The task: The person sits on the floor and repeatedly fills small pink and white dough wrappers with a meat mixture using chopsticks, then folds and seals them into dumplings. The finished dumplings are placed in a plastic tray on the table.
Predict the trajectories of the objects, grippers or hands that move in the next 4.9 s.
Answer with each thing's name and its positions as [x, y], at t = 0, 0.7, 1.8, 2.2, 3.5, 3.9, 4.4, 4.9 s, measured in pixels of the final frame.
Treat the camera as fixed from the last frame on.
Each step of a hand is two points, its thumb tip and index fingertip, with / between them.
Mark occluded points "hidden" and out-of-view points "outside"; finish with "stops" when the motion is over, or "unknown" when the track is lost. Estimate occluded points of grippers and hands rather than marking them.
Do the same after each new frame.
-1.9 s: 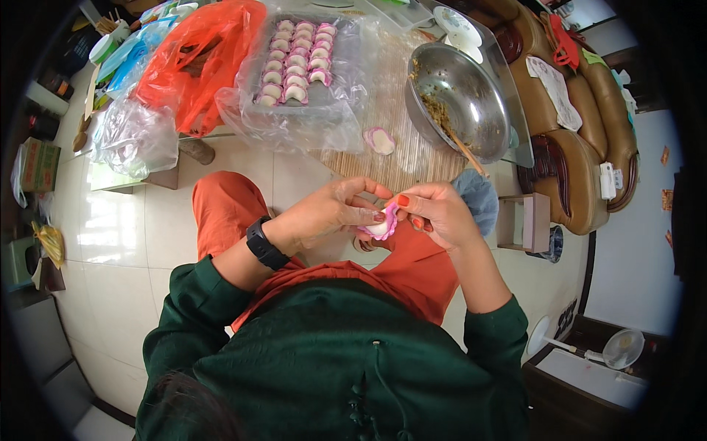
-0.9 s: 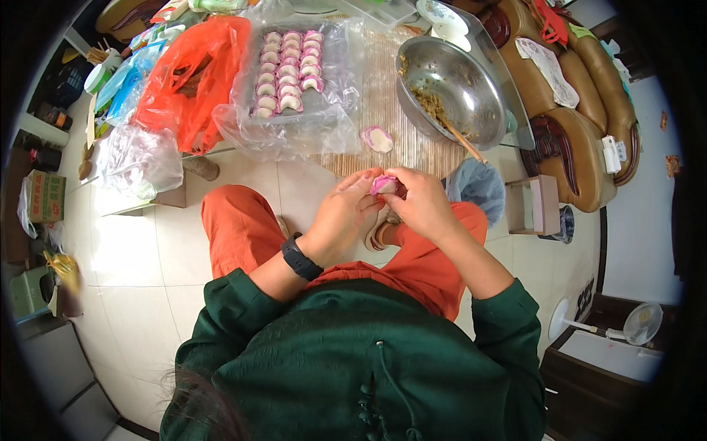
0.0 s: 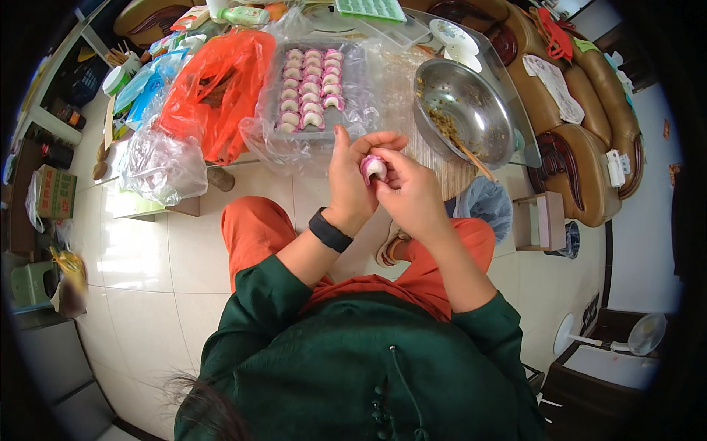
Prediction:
pink and white dumpling: [373, 168] [351, 173] [335, 112] stops
pink and white dumpling wrapper: [397, 158] [397, 158] [397, 158] [395, 166] [399, 172] [415, 190] [408, 196] [396, 186]
pair of wooden chopsticks: [475, 160] [475, 160] [475, 160] [475, 160] [475, 160] [475, 160] [480, 150] [484, 131]
left hand: [335, 127]/[393, 134] [318, 137]/[360, 139] [254, 124]/[287, 117] [304, 139]/[335, 139] [387, 157]/[388, 158] [403, 178]/[405, 180] [400, 181]/[407, 182] [385, 179]/[395, 178]
right hand: [383, 180]/[377, 153] [354, 178]/[346, 161] [397, 135]/[398, 123] [404, 165]/[407, 152] [408, 170]/[407, 166] [429, 184]/[428, 179] [472, 142]/[476, 136] [486, 122]/[480, 123]

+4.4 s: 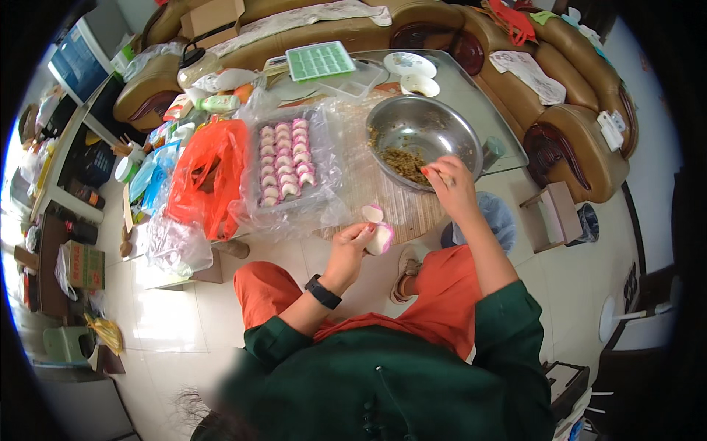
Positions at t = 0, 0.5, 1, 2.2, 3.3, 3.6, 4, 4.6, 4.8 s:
pink and white dumpling wrapper: [380, 239] [366, 233] [364, 219] [348, 207] [392, 173] [394, 183] [398, 191] [400, 201] [398, 204]
pair of wooden chopsticks: [440, 176] [438, 157] [435, 155] [440, 152] [454, 196] [449, 230] [477, 201] [465, 205] [467, 206]
left hand: [371, 227]/[379, 226] [356, 229]/[367, 225] [352, 210]/[359, 210] [342, 190]/[347, 190] [373, 151]/[392, 154] [373, 159]/[396, 167] [371, 162]/[403, 176] [372, 169]/[407, 185] [371, 171]/[407, 188]
right hand: [430, 172]/[433, 164] [437, 147]/[434, 150] [438, 142]/[433, 147] [461, 142]/[454, 145] [462, 207]/[465, 203] [450, 253]/[458, 244] [516, 209]/[505, 207] [513, 202]/[500, 203] [512, 200]/[499, 202]

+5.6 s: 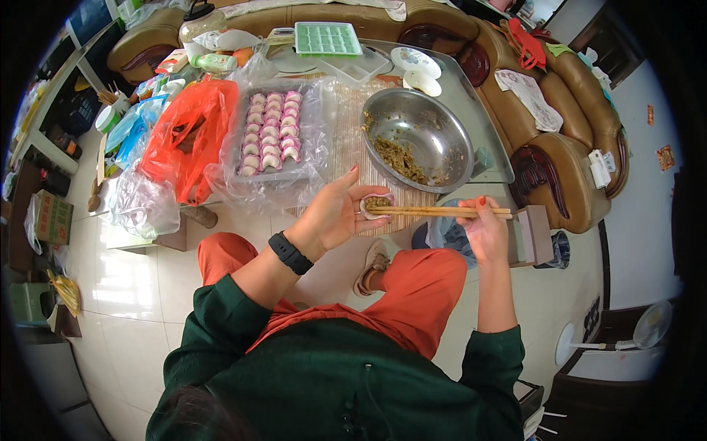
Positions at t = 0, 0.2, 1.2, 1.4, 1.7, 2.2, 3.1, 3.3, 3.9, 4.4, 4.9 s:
pink and white dumpling wrapper: [377, 206] [375, 207] [356, 207] [356, 206] [350, 201] [335, 185] [348, 190] [353, 191] [354, 197] [359, 201] [357, 209]
pair of wooden chopsticks: [440, 211] [432, 211] [424, 206] [421, 204] [424, 199] [422, 181] stops
left hand: [354, 166]/[388, 192] [349, 168]/[385, 193] [333, 170]/[367, 194] [328, 170]/[366, 193] [329, 177]/[359, 187] [338, 184]/[343, 174] [351, 190]/[354, 177] [353, 193]/[355, 178] [353, 198]/[356, 177] [357, 212]/[362, 170] [352, 211]/[358, 195]
right hand: [485, 198]/[475, 200] [482, 198]/[471, 202] [470, 193]/[461, 195] [471, 190]/[461, 193] [472, 191]/[463, 193] [424, 183]/[420, 170] [379, 190]/[376, 184] [380, 193]/[377, 184] [380, 193]/[381, 189] [375, 201]/[373, 192] [375, 211]/[374, 202]

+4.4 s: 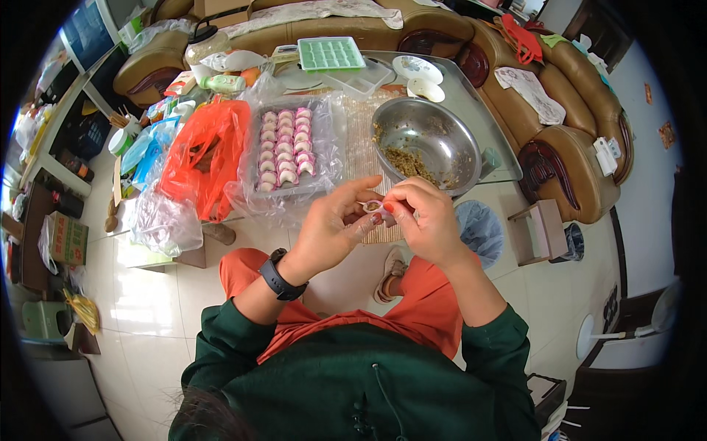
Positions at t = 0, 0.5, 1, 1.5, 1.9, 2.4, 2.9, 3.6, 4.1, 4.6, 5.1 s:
pink and white dumpling wrapper: [376, 208] [374, 217] [386, 226] [389, 229] [391, 224] [386, 234] [382, 240] [370, 211] [367, 208] [371, 215] [372, 221]
left hand: [374, 219]/[376, 179] [370, 219]/[374, 203] [377, 219]/[379, 212] [378, 220]/[382, 213] [389, 233]/[389, 225] [383, 238]/[386, 234] [380, 244]/[385, 238] [370, 216]/[370, 207] [364, 213]/[364, 202] [371, 221]/[370, 206] [371, 225]/[373, 211]
right hand: [391, 207]/[388, 200] [391, 217]/[390, 209] [397, 219]/[398, 212] [402, 221]/[400, 218] [402, 217]/[399, 216] [393, 219]/[390, 219] [388, 220]/[385, 222] [384, 227]/[382, 234] [396, 221]/[389, 221] stops

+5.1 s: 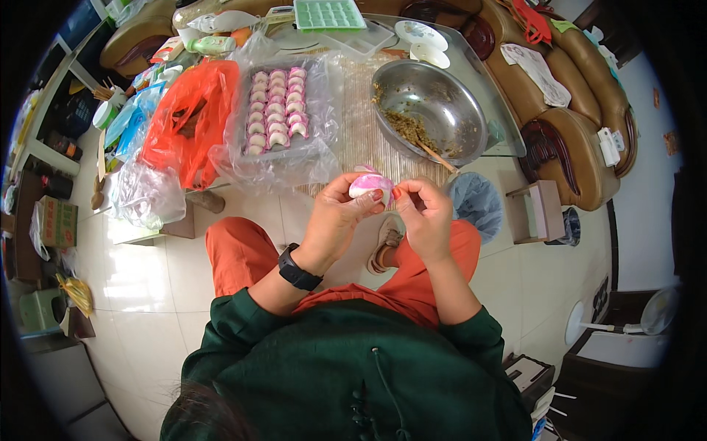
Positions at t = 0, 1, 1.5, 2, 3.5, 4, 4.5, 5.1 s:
pink and white dumpling wrapper: [371, 187] [368, 193] [368, 196] [365, 200] [355, 223] [352, 238] [346, 255] [352, 213]
left hand: [370, 192]/[373, 176] [369, 194]/[371, 182] [367, 197]/[372, 182] [363, 198]/[364, 188] [357, 220]/[362, 214] [355, 234]/[362, 231] [349, 245]/[359, 241] [326, 195]/[351, 198]
right hand: [399, 189]/[395, 185] [392, 192]/[389, 186] [390, 194]/[386, 190] [388, 196]/[382, 189] [380, 205]/[371, 199] [373, 220]/[366, 221] [359, 238]/[358, 236] [361, 223]/[355, 205]

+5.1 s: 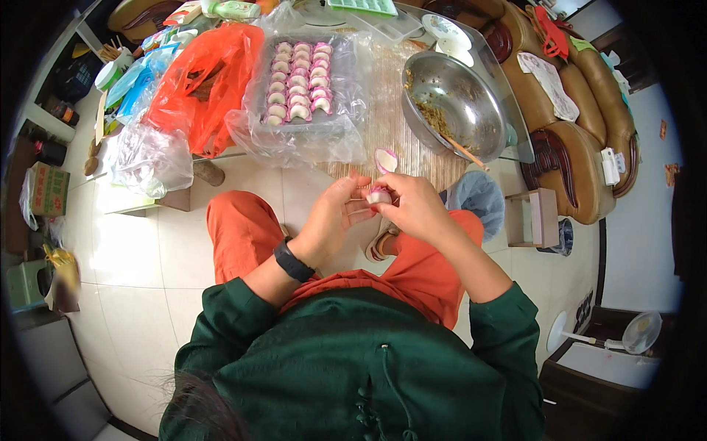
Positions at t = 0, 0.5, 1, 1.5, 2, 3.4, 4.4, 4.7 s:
pink and white dumpling wrapper: [378, 196] [360, 178] [343, 126] [326, 119] stops
pink and white dumpling wrapper: [386, 161] [386, 161] [386, 161] [386, 161] [386, 161] [377, 202] [353, 184] [395, 135]
pair of wooden chopsticks: [466, 152] [466, 152] [466, 152] [466, 152] [466, 152] [472, 146] [480, 118] [490, 136]
left hand: [351, 174]/[373, 181] [339, 142]/[374, 151] [313, 135]/[331, 132] [284, 131]/[295, 128] [289, 134]/[300, 130] [384, 201]/[384, 192] [355, 174]/[361, 171] [389, 119]/[400, 124]
right hand: [381, 208]/[377, 189] [368, 183]/[360, 164] [345, 135]/[343, 123] [336, 124]/[337, 114] [392, 152]/[394, 138] [462, 138]/[465, 131] [498, 116]/[489, 116] [523, 150]/[514, 146]

